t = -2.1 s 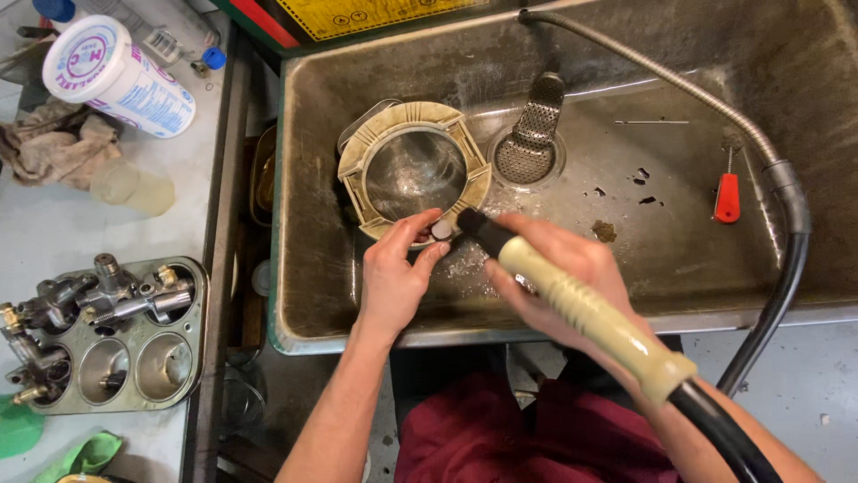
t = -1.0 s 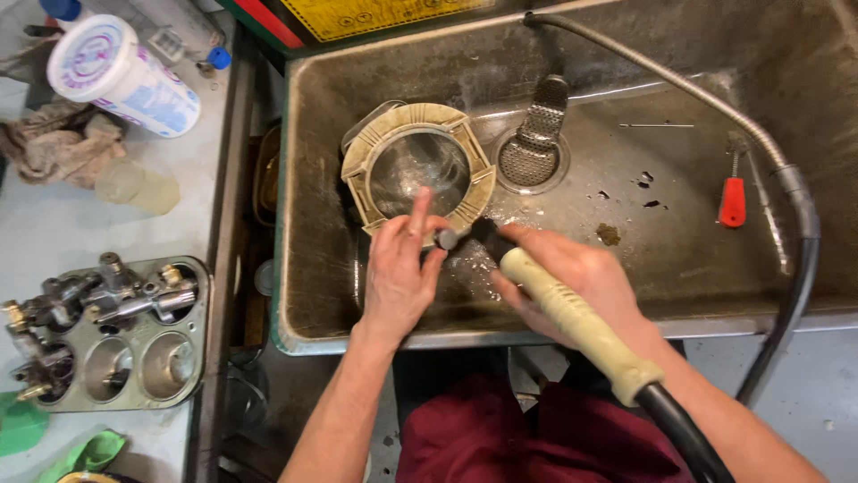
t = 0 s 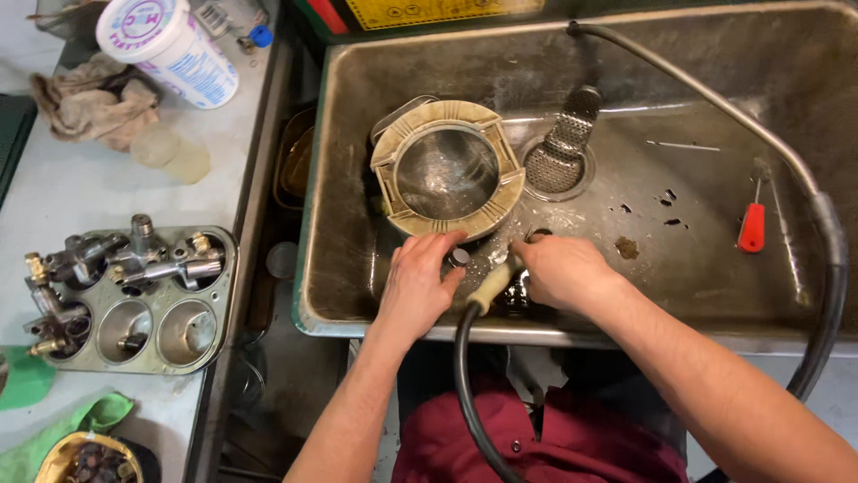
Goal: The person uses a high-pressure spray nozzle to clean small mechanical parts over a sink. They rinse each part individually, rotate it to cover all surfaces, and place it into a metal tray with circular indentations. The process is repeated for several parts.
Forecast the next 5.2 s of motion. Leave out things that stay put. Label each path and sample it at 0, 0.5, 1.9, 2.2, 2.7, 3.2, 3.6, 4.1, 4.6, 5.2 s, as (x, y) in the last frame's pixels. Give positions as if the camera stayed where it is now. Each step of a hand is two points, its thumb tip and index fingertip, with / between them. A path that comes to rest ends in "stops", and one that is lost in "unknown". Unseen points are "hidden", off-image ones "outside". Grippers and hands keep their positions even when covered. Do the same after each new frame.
beige-handled cleaning brush on hose: (496, 280) hidden hidden hidden hidden hidden hidden hidden (489, 257) (489, 257)
small metal cylinder: (459, 256) (427, 234) (158, 336) stops
steel valve body with brass fitting: (54, 317) (54, 317) (54, 317) (65, 343) (59, 339) (5, 366) outside outside (366, 178) (436, 173)
small metal cylinder: hidden hidden hidden hidden hidden hidden (60, 372) (272, 270) (430, 194) hidden
second steel valve body with brass fitting: (78, 258) (78, 258) (78, 258) (89, 278) (76, 281) stops
left hand: (460, 275)/(464, 235) (402, 275)/(402, 223) (42, 371)/(30, 367) (76, 347)/(5, 341) (65, 348)/(44, 347) (6, 382)/outside outside outside (374, 193)/(355, 178) (445, 179)/(426, 157)
right hand: (527, 281)/(521, 255) (420, 251)/(433, 237) (81, 267)/(101, 246) (93, 262)/(117, 256) (64, 268)/(89, 266) (89, 366)/(99, 339) (2, 344)/(10, 339) (30, 374)/(101, 334) (421, 177)/(427, 184) (478, 170)/(475, 156)

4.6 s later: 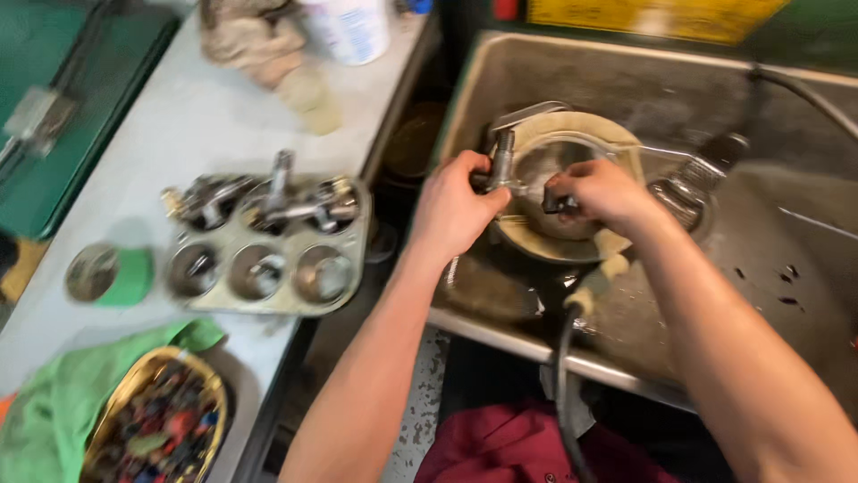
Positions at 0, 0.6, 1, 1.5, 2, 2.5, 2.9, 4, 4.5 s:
beige-handled cleaning brush on hose: (599, 279) (599, 279) (599, 279) (599, 279) (599, 279) (599, 279) (599, 279) (597, 295) outside
steel valve body with brass fitting: (499, 172) (565, 181) (587, 211) (616, 235) (606, 247) (607, 246) (612, 245) (604, 269) (612, 245)
small metal cylinder: (555, 204) hidden hidden hidden (594, 211) stops
left hand: (511, 190)/(489, 170) (575, 193)/(555, 164) (577, 231)/(580, 199) (606, 246)/(606, 217) (573, 266)/(566, 234) (612, 242)/(612, 224) (608, 240)/(614, 228) (591, 272)/(579, 258) (603, 233)/(579, 235)
right hand: (550, 184)/(551, 192) (611, 192)/(608, 177) (606, 209)/(614, 199) (613, 239)/(627, 228) (617, 249)/(622, 235) (638, 257)/(642, 247) (642, 277)/(641, 262) (626, 296)/(630, 268) (723, 289)/(743, 256)

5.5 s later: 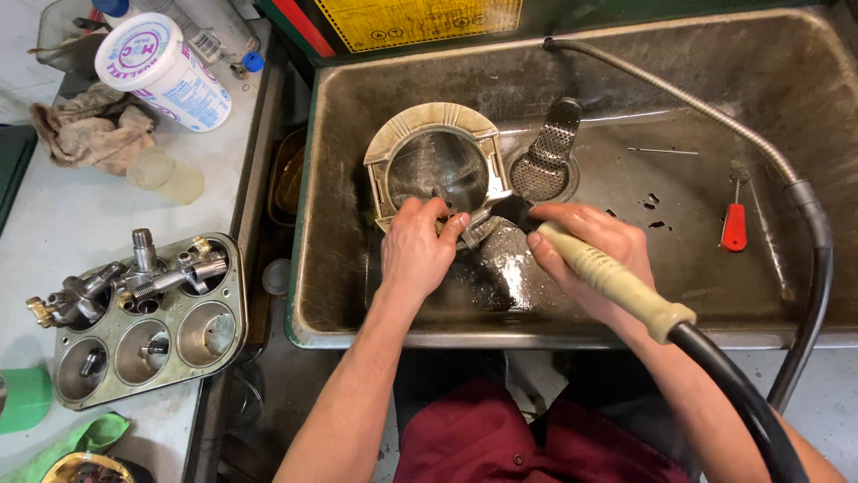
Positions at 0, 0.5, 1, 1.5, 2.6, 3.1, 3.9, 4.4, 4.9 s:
beige-handled cleaning brush on hose: (597, 271) (542, 265) (523, 271) (532, 279) (600, 297) (592, 293) (579, 300) (601, 296) (601, 298)
steel valve body with brass fitting: (469, 223) (479, 235) (477, 217) (463, 220) (449, 206) (440, 202) (445, 195) (442, 199) (436, 203)
left hand: (464, 217)/(448, 221) (480, 230)/(476, 218) (480, 233)/(485, 186) (450, 219)/(448, 225) (432, 213)/(436, 221) (423, 207)/(429, 216) (433, 205)/(438, 212) (423, 202)/(431, 213) (416, 206)/(427, 219)
right hand: (536, 238)/(533, 217) (504, 251)/(514, 221) (490, 248)/(502, 238) (489, 254)/(501, 212) (517, 261)/(510, 239) (520, 255)/(515, 233) (498, 254)/(491, 228) (512, 243)/(506, 217) (508, 253)/(506, 235)

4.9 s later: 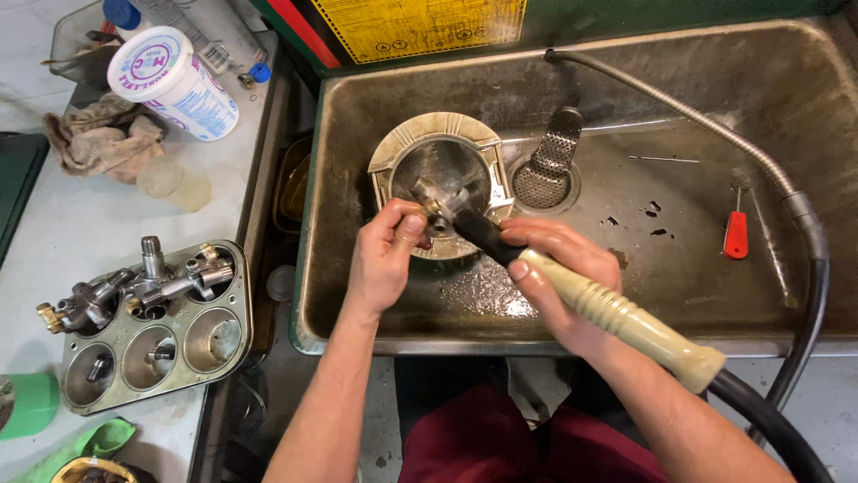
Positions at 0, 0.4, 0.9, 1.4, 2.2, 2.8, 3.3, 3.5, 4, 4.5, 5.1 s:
beige-handled cleaning brush on hose: (601, 306) (619, 294) (614, 269) (631, 298) (608, 291) (613, 293) (624, 328) (602, 303) (617, 288) (605, 296) (563, 306)
steel valve body with brass fitting: (440, 211) (458, 236) (459, 232) (454, 237) (453, 240) (459, 244) (458, 245) (457, 246) (457, 245) (454, 245) (444, 242)
left hand: (420, 214)/(431, 226) (444, 239)/(444, 235) (453, 255)/(448, 245) (455, 259)/(446, 248) (452, 267)/(444, 254) (452, 272)/(447, 258) (457, 268)/(451, 255) (450, 269)/(445, 257) (451, 270)/(446, 259) (447, 268)/(444, 260) (433, 253)/(427, 249)
right hand: (511, 260)/(509, 243) (519, 251)/(511, 229) (531, 223)/(529, 211) (518, 255)/(504, 229) (512, 255)/(501, 236) (519, 253)/(510, 237) (516, 276)/(500, 252) (519, 263)/(508, 245) (523, 246)/(514, 232) (524, 255)/(515, 241) (512, 265)/(505, 239)

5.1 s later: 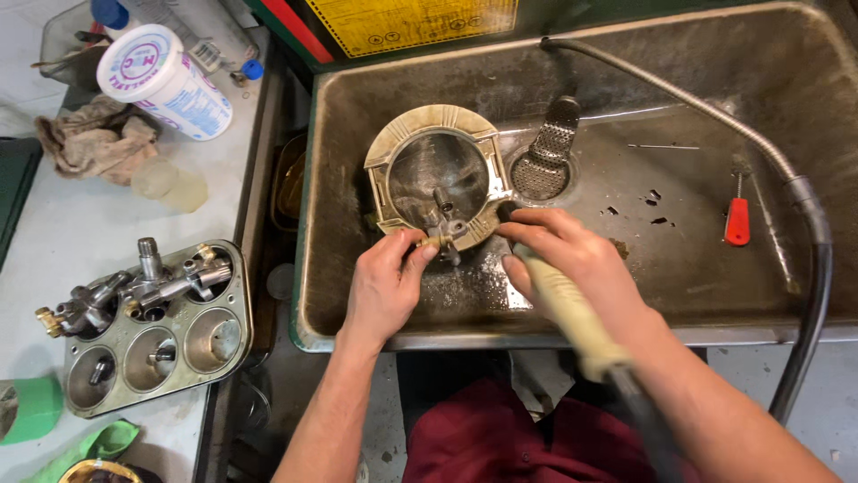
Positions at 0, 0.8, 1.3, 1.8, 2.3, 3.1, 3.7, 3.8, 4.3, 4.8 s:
beige-handled cleaning brush on hose: (563, 298) (533, 287) (555, 282) (569, 296) (549, 348) (582, 314) (551, 363) (563, 356) (593, 334) (596, 323)
steel valve body with brass fitting: (442, 236) (458, 246) (457, 252) (449, 242) (449, 229) (450, 245) (447, 235) (447, 237) (448, 240) (440, 246)
left hand: (431, 248)/(425, 244) (430, 252)/(419, 233) (446, 278)/(440, 238) (446, 271)/(433, 236) (442, 252)/(423, 226) (439, 250)/(415, 231) (433, 233)/(420, 234) (430, 230)/(420, 234) (432, 239)/(420, 237) (425, 242)/(417, 235)
right hand: (511, 258)/(503, 232) (486, 259)/(493, 246) (497, 255)/(501, 218) (502, 263)/(491, 233) (470, 303)/(457, 267) (506, 275)/(494, 236) (483, 320)/(470, 285) (508, 307)/(497, 278) (516, 292)/(507, 251) (514, 283)/(499, 243)

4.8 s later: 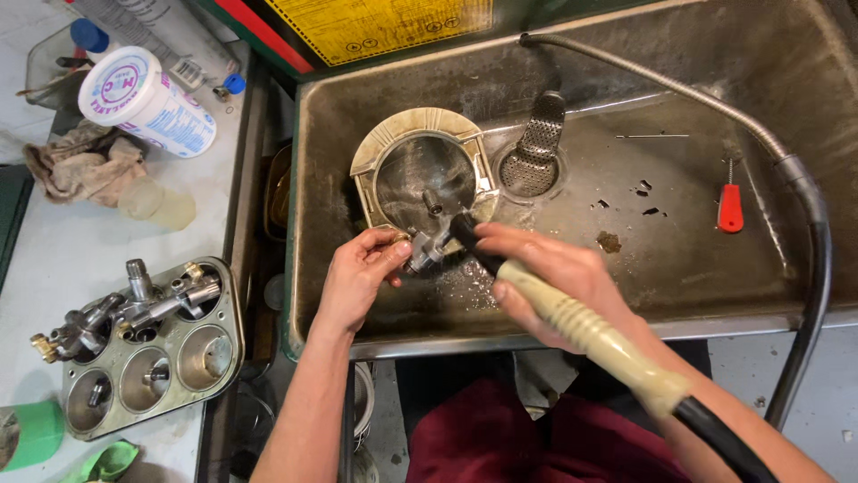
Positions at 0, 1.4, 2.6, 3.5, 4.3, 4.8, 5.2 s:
beige-handled cleaning brush on hose: (576, 322) (542, 290) (568, 336) (544, 326) (567, 327) (596, 313) (612, 307)
steel valve body with brass fitting: (428, 250) (442, 253) (432, 240) (418, 245) (416, 233) (415, 242) (414, 241)
left hand: (412, 246)/(405, 239) (422, 277)/(410, 237) (432, 253)/(433, 235) (401, 225)/(396, 220) (403, 235)/(397, 212) (399, 247)/(406, 223) (389, 244)/(392, 220)
right hand: (494, 286)/(478, 246) (479, 260)/(477, 225) (491, 285)/(480, 243) (489, 290)/(480, 257) (505, 292)/(493, 255) (505, 280)/(495, 248) (517, 277)/(510, 249)

